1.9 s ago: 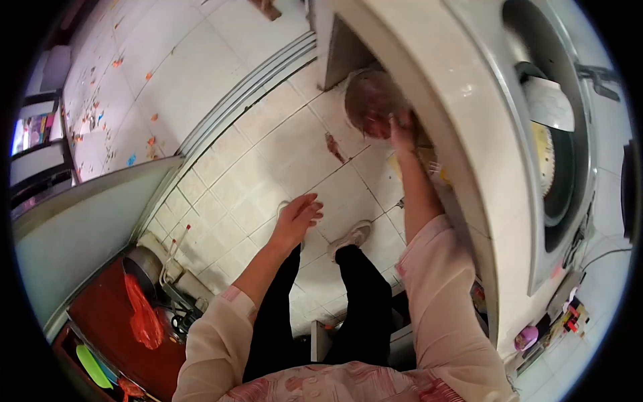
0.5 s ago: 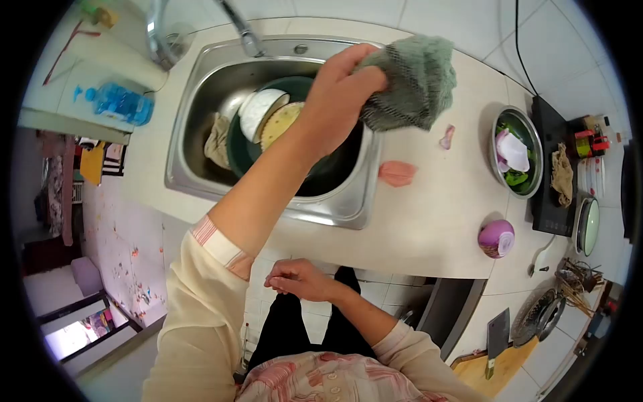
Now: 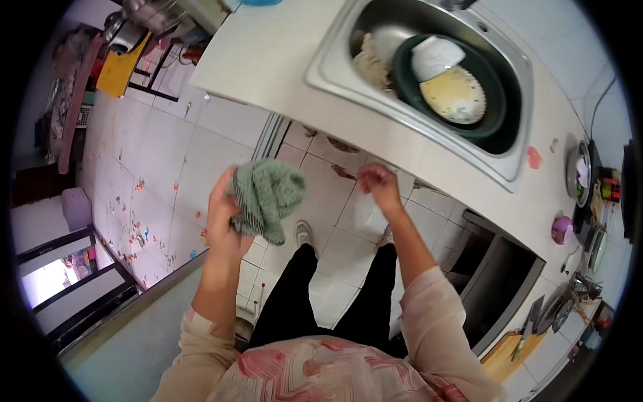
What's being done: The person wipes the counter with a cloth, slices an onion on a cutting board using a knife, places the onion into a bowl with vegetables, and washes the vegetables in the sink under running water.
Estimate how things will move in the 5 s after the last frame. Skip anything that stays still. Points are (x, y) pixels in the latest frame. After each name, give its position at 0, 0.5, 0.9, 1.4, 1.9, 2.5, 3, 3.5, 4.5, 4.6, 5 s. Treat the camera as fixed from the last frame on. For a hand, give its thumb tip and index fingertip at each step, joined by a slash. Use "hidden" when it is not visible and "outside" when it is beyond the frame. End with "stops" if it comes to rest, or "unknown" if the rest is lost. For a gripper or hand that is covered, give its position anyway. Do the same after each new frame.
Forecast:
yellow-rimmed trash bin with plastic liner: (343, 145) (343, 145) (343, 145) (343, 145) (343, 145) (352, 120) (364, 186) (399, 244) (464, 244) (459, 251) (455, 254)
green cloth: (266, 198) (312, 200) (324, 199) (309, 193) (341, 175) (378, 228) (386, 284) (442, 321) (529, 199) (499, 229) (554, 220)
brownish strip of onion skin: (343, 172) (343, 172) (334, 170) (322, 176) hidden hidden hidden hidden hidden hidden hidden
broad pink onion skin: (533, 157) (533, 157) (533, 157) (533, 157) (533, 157) (533, 157) (533, 157) (533, 157) (515, 201) (486, 235) hidden
left hand: (234, 203)/(250, 165) (302, 199)/(303, 192) (312, 195)/(313, 192) (300, 189)/(302, 187) (328, 175)/(331, 173) (336, 133)/(333, 133) (334, 200)/(336, 194) (356, 250)/(358, 242) (437, 262)/(433, 250) (437, 267)/(433, 255) (421, 269)/(420, 257)
right hand: (365, 175)/(360, 173) (363, 145)/(369, 137) (345, 179)/(348, 170) (333, 174)/(334, 172) (349, 160)/(352, 146) (377, 227)/(378, 215) (406, 277)/(390, 269) (460, 338)/(465, 319) (539, 214)/(545, 202) (516, 253)/(517, 243) (568, 239)/(576, 225)

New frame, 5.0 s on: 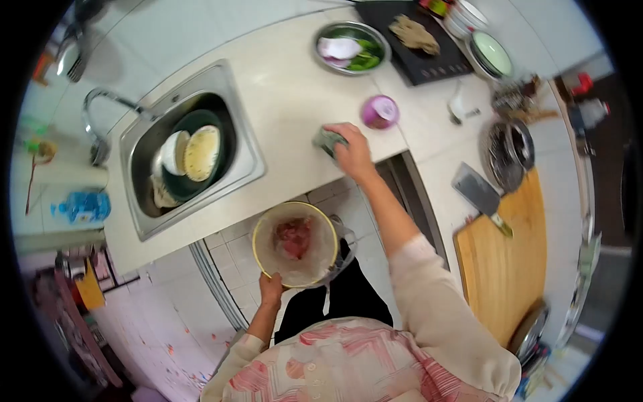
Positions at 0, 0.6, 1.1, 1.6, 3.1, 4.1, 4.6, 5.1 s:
yellow-rimmed trash bin with plastic liner: (294, 244) (327, 256) (374, 262) (384, 261) (388, 255) (392, 255) (402, 252) (385, 259)
green cloth: (329, 142) (459, 283) (485, 274) (485, 272) (485, 272) (497, 196) (398, 278) (424, 286)
cleaver: (478, 192) (478, 192) (478, 192) (480, 192) (509, 227) (519, 231) stops
left hand: (277, 275)/(276, 266) (298, 278)/(300, 269) (346, 290)/(344, 280) (360, 296)/(356, 285) (365, 287)/(362, 279) (359, 268)/(355, 261) (372, 268)/(366, 259) (356, 272)/(354, 262)
right hand: (340, 144)/(328, 128) (474, 284)/(476, 273) (507, 270)/(517, 260) (499, 223)/(505, 207) (514, 263)/(518, 256) (507, 189)/(504, 183) (416, 263)/(411, 259) (412, 260)/(412, 253)

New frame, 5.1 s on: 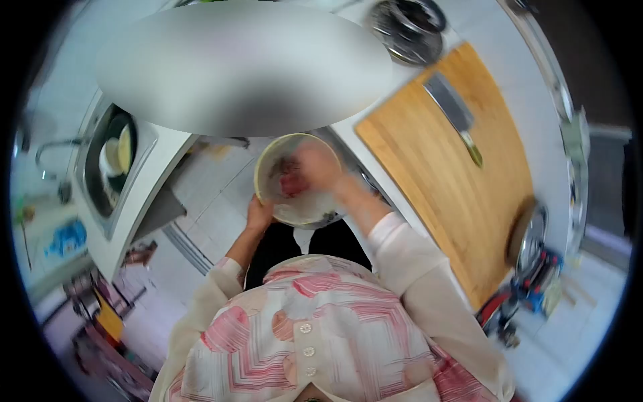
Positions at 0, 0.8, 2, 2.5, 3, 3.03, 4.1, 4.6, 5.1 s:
yellow-rimmed trash bin with plastic liner: (295, 179) (287, 171) (243, 179) (249, 166) stops
green cloth: (339, 196) (393, 200) (319, 195) (304, 176) (230, 159) (225, 158) (193, 131) (193, 104) (201, 133)
cleaver: (450, 105) (450, 105) (450, 105) (450, 105) (450, 105) (450, 105) (456, 103) (208, 132) (186, 197)
left hand: (268, 200)/(267, 191) (253, 188)/(255, 179) (246, 202)/(240, 200) (257, 190)/(248, 182) (215, 163)/(215, 153) (210, 161)/(210, 150) (172, 125)/(185, 114) (149, 149)/(137, 127) (164, 165)/(160, 147)
right hand: (303, 169)/(303, 162) (382, 200)/(401, 196) (324, 179)/(318, 178) (307, 164)/(303, 159) (214, 148)/(209, 144) (209, 149)/(206, 142) (473, 145)/(476, 141) (226, 159)/(232, 169) (216, 229)/(221, 237)

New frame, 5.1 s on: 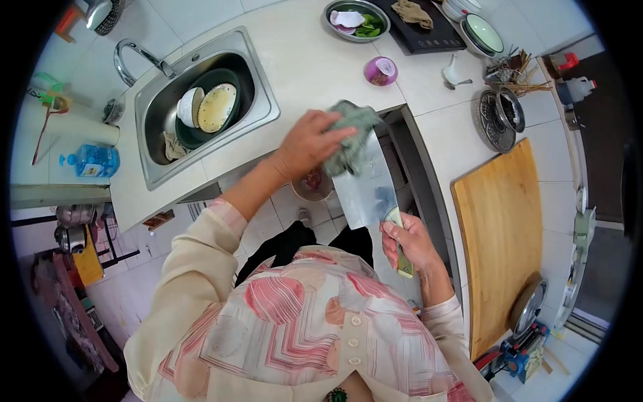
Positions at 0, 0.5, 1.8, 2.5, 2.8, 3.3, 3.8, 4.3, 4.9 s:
green cloth: (350, 136) (320, 101) (310, 64) stops
cleaver: (366, 186) (365, 113) (520, 215) (523, 173) (527, 190) (538, 273) (531, 282) (513, 245) (512, 230)
peeled red onion: (381, 70) hidden (385, 72) (431, 79) (467, 121) (489, 164) (481, 204) (473, 202) (472, 200)
left hand: (333, 146)/(352, 130) (338, 134)/(336, 104) (391, 85)/(387, 54) (452, 51)/(477, 56) (478, 84)/(526, 103) (518, 148)/(509, 156) (508, 201)/(492, 202) (492, 211)/(481, 204) (489, 202)/(483, 197)
right hand: (386, 224)/(384, 232) (392, 177)/(383, 191) (487, 241)/(485, 237) (506, 205)/(504, 204) (503, 224)/(500, 224) (506, 289)/(501, 290) (507, 301)/(504, 302) (499, 278)/(503, 272) (502, 261)/(505, 256)

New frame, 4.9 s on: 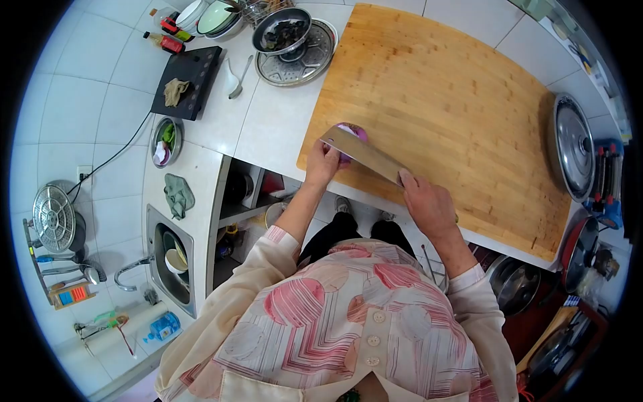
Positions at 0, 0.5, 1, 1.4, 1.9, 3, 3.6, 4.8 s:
cleaver: (364, 155) (360, 152) (347, 138) (345, 124) (364, 110) (434, 145) (420, 151) (419, 153)
peeled red onion: (349, 142) (348, 142) (347, 142) (346, 140) (356, 152) (339, 153) (362, 152) (392, 143)
left hand: (339, 141)/(336, 138) (340, 142)/(337, 137) (339, 143)/(337, 138) (342, 139)/(338, 138) (354, 165)/(343, 135) (346, 170)/(329, 148) (364, 156)/(355, 142) (389, 159)/(394, 141)
right hand: (412, 188)/(410, 178) (408, 186)/(407, 177) (396, 167)/(391, 159) (396, 143)/(395, 140) (393, 138)/(395, 134) (441, 190)/(441, 188) (440, 190)/(444, 187) (443, 193)/(448, 191)

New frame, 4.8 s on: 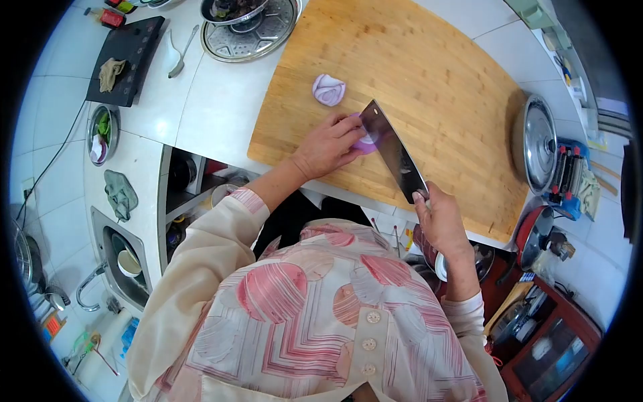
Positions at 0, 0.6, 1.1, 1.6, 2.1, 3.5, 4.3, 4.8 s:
cleaver: (393, 150) (372, 137) (382, 133) (457, 145) (442, 133) (385, 110) (145, 307) (106, 251)
peeled red onion: (362, 136) (360, 135) (364, 140) (321, 107) (310, 41) (197, 290) (199, 355) (174, 354)
left hand: (358, 152)/(365, 134) (354, 152)/(362, 133) (366, 154)/(364, 120) (297, 102)/(323, 88) (295, 20)/(311, 23) (187, 300)/(185, 280) (199, 364)/(195, 354) (169, 361)/(171, 353)
right hand: (419, 194)/(422, 192) (390, 174)/(394, 176) (393, 177)/(394, 177) (447, 182)/(444, 188) (432, 167)/(431, 176) (409, 156)/(398, 164) (178, 320)/(191, 324) (137, 274)/(146, 276)

